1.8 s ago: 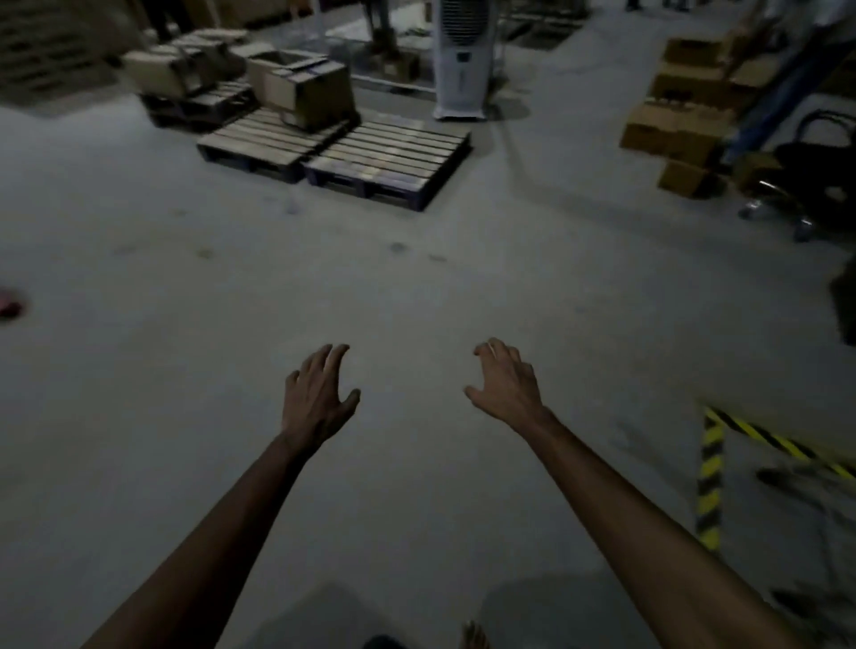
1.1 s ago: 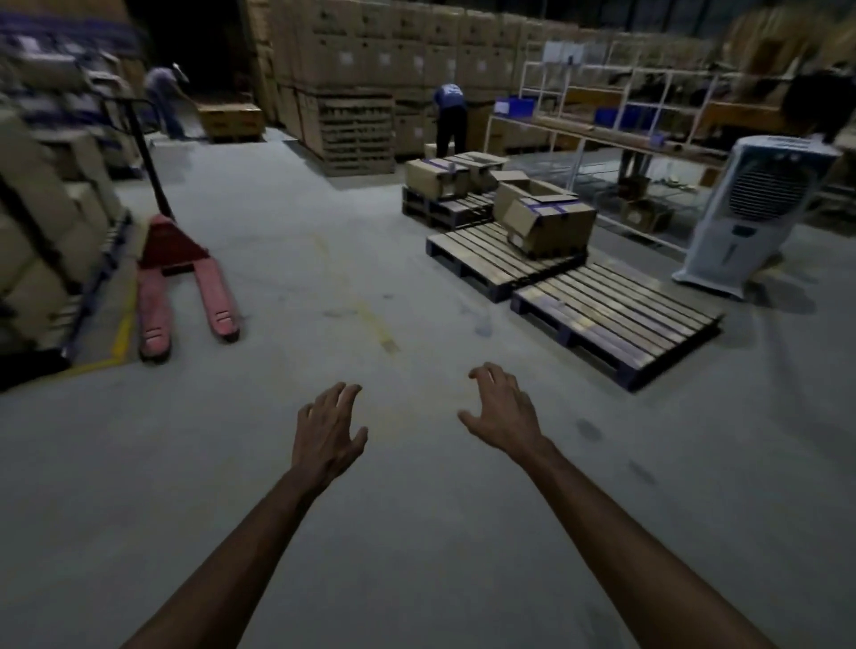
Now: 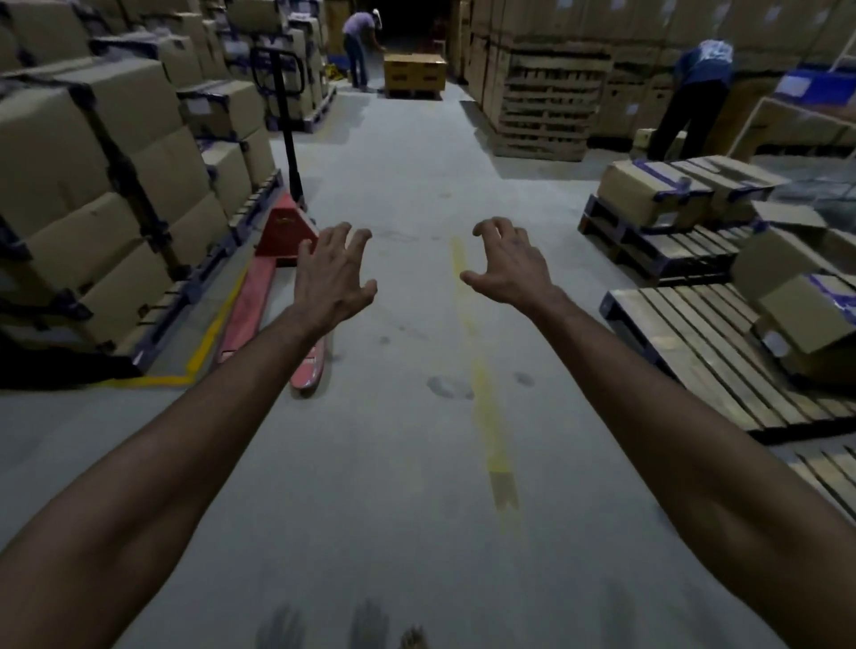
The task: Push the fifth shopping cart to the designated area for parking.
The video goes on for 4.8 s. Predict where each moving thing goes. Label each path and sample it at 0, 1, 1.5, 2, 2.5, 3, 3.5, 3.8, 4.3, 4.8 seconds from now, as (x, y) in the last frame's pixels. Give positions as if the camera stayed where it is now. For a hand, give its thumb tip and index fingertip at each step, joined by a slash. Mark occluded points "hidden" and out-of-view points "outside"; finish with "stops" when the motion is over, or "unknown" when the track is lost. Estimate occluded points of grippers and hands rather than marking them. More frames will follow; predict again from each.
left hand: (374, 283)/(365, 236) (399, 137)/(392, 120) (395, 109)/(391, 97) (404, 91)/(399, 80) (388, 79)/(384, 69) (363, 68)/(356, 60) (327, 61)/(316, 56) (300, 56)/(288, 53) (259, 52)/(248, 48) (211, 48)/(200, 44)
right hand: (465, 274)/(481, 234) (442, 130)/(449, 119) (432, 99)/(438, 91) (437, 80)/(441, 71) (410, 72)/(412, 63) (381, 66)/(381, 58) (339, 52)/(338, 47) (312, 51)/(311, 48) (268, 48)/(267, 46) (215, 43)/(211, 40)

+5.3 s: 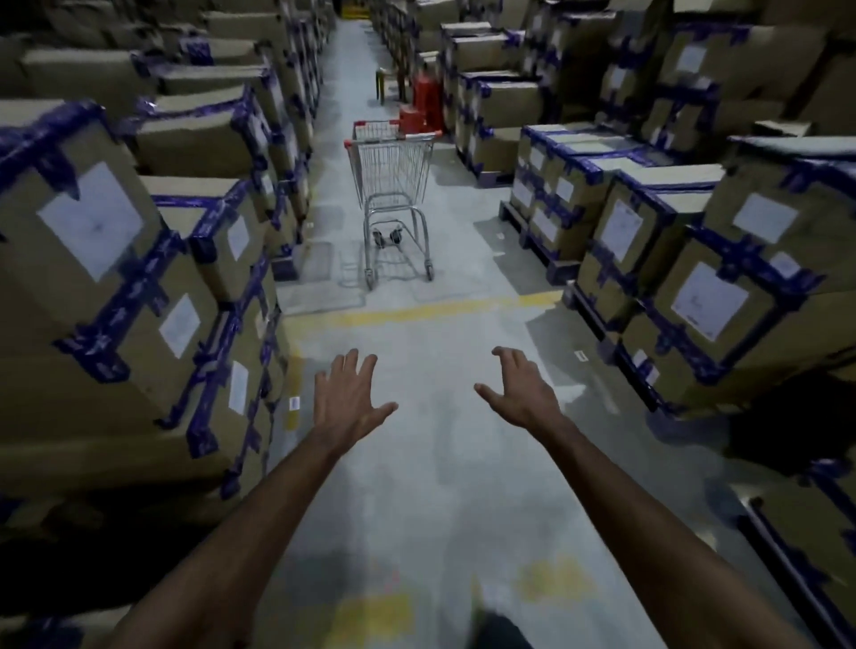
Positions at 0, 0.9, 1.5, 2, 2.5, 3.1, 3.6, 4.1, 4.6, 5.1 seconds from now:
wire shopping cart with orange corners: (392, 181) (392, 181) (390, 174) (390, 185) (404, 176) (459, 186) (505, 214) (523, 261) (518, 319) (496, 388)
left hand: (398, 405)/(371, 361) (366, 174)/(356, 157) (375, 137)/(374, 127) (373, 139)/(370, 141) (355, 131)/(352, 133) (382, 130)/(382, 132) (418, 142)/(420, 143) (445, 164)/(451, 168) (474, 192)/(481, 196) (485, 226)/(493, 228)
right hand: (479, 386)/(496, 355) (412, 173)/(422, 164) (400, 131)/(408, 119) (408, 133)/(414, 134) (390, 131)/(400, 134) (409, 140)/(413, 142) (420, 158)/(423, 162) (422, 183)/(422, 187) (426, 207)/(422, 209) (420, 238)/(413, 243)

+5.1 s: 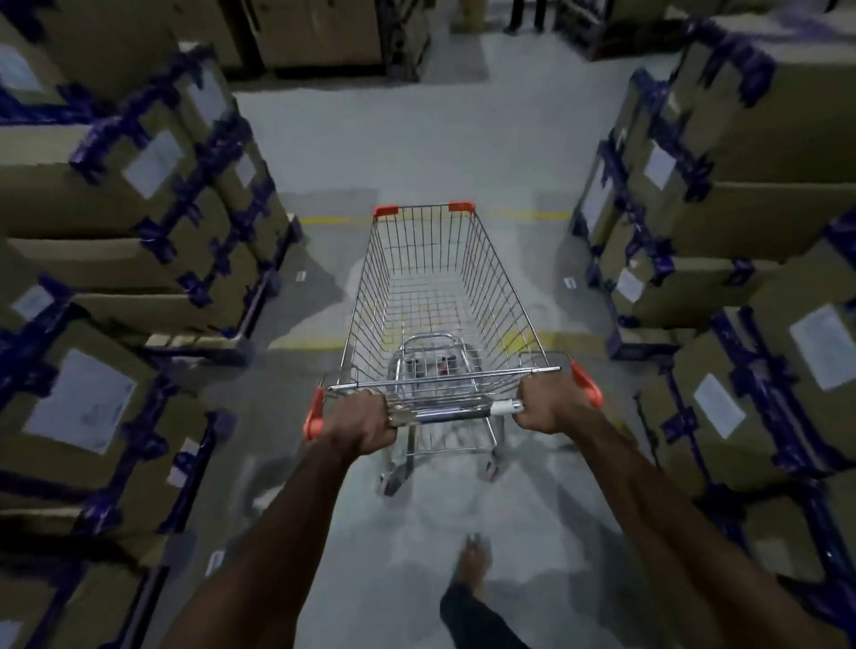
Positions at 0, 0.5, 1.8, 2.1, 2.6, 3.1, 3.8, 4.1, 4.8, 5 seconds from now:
wire shopping cart with orange corners: (431, 321) (498, 208) (541, 35) (553, 17) outside outside outside outside outside outside
left hand: (385, 429)/(371, 427) (456, 275)/(442, 276) (517, 71)/(507, 74) (528, 44)/(518, 48) (560, 13)/(553, 15) outside outside outside outside outside
right hand: (519, 413)/(532, 407) (555, 273)/(563, 272) (571, 65)/(574, 68) (575, 45)/(579, 47) (601, 17)/(606, 19) outside/(662, 3) outside outside outside outside

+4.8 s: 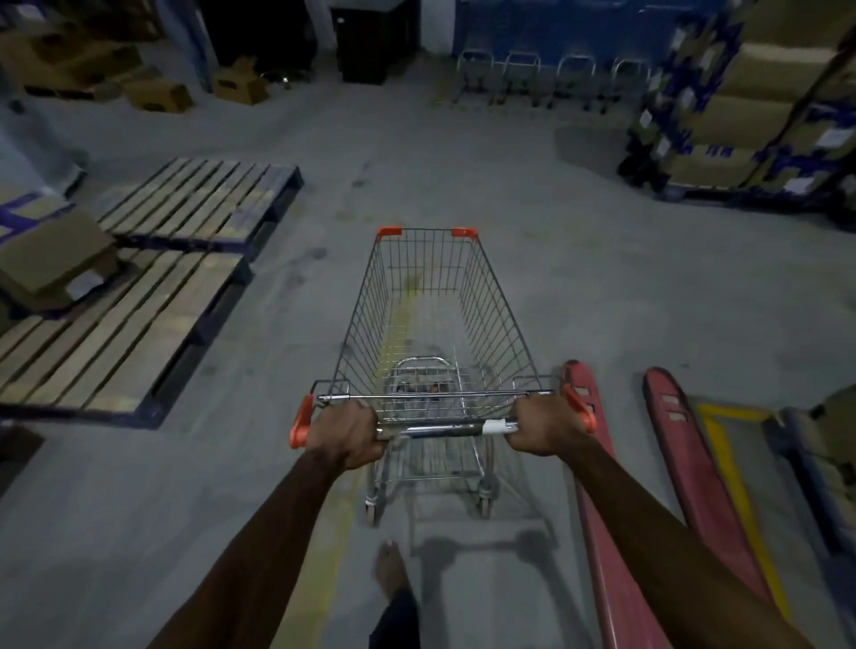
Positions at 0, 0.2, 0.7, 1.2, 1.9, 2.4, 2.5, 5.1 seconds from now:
wire shopping cart with orange corners: (428, 341) (439, 289) (473, 204) (496, 150) (535, 104) (553, 82) (557, 78) (699, 29)
left hand: (388, 440)/(359, 438) (404, 335)/(377, 332) (428, 211)/(407, 212) (456, 138)/(450, 143) (502, 85)/(498, 90) (526, 64)/(523, 68) (531, 59)/(527, 63) unknown
right hand: (514, 435)/(527, 431) (490, 343)/(504, 344) (502, 219)/(512, 221) (524, 147)/(532, 151) (555, 92)/(560, 97) (572, 68)/(575, 73) (575, 63)/(578, 68) (698, 17)/(702, 20)

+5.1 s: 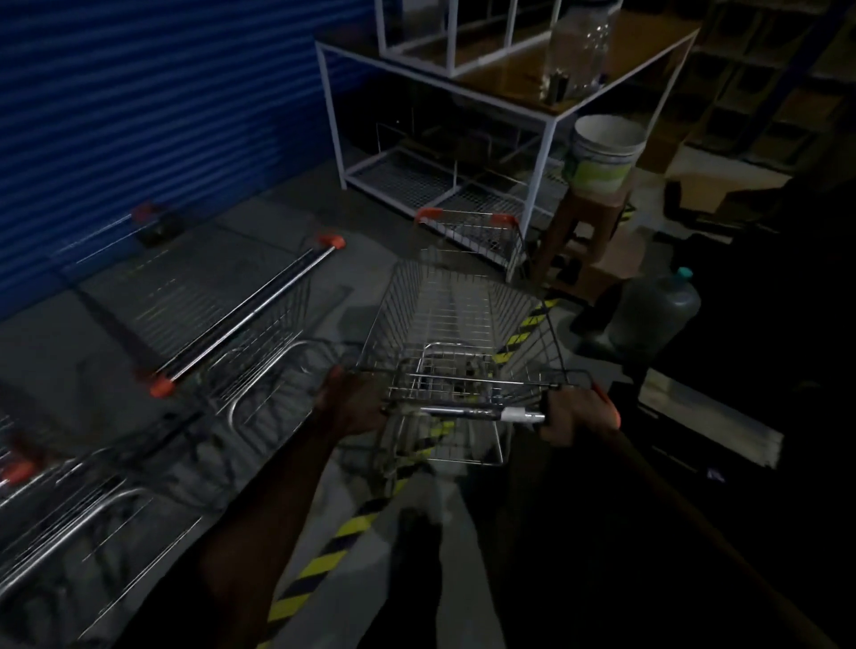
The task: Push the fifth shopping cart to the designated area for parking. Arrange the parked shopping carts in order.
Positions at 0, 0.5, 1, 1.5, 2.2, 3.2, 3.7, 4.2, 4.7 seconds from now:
wire shopping cart with orange corners: (455, 328) (428, 249) (410, 197) (369, 198) (360, 204) (360, 209) (360, 209) hidden hidden

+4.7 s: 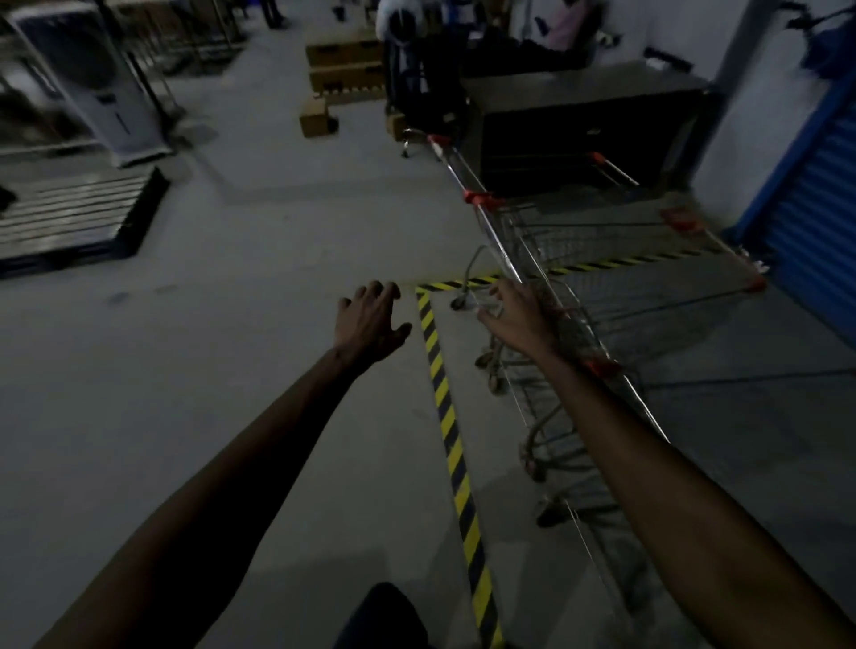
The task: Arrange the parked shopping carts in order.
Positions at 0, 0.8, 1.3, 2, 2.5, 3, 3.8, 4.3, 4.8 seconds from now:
wire shopping cart with orange corners: (542, 221) (542, 221) (541, 218) (539, 214) (551, 204) (549, 195) (539, 188) stops
left hand: (409, 326)/(392, 298) (423, 183)/(421, 166) unknown
right hand: (480, 313)/(493, 301) (466, 182)/(481, 181) unknown

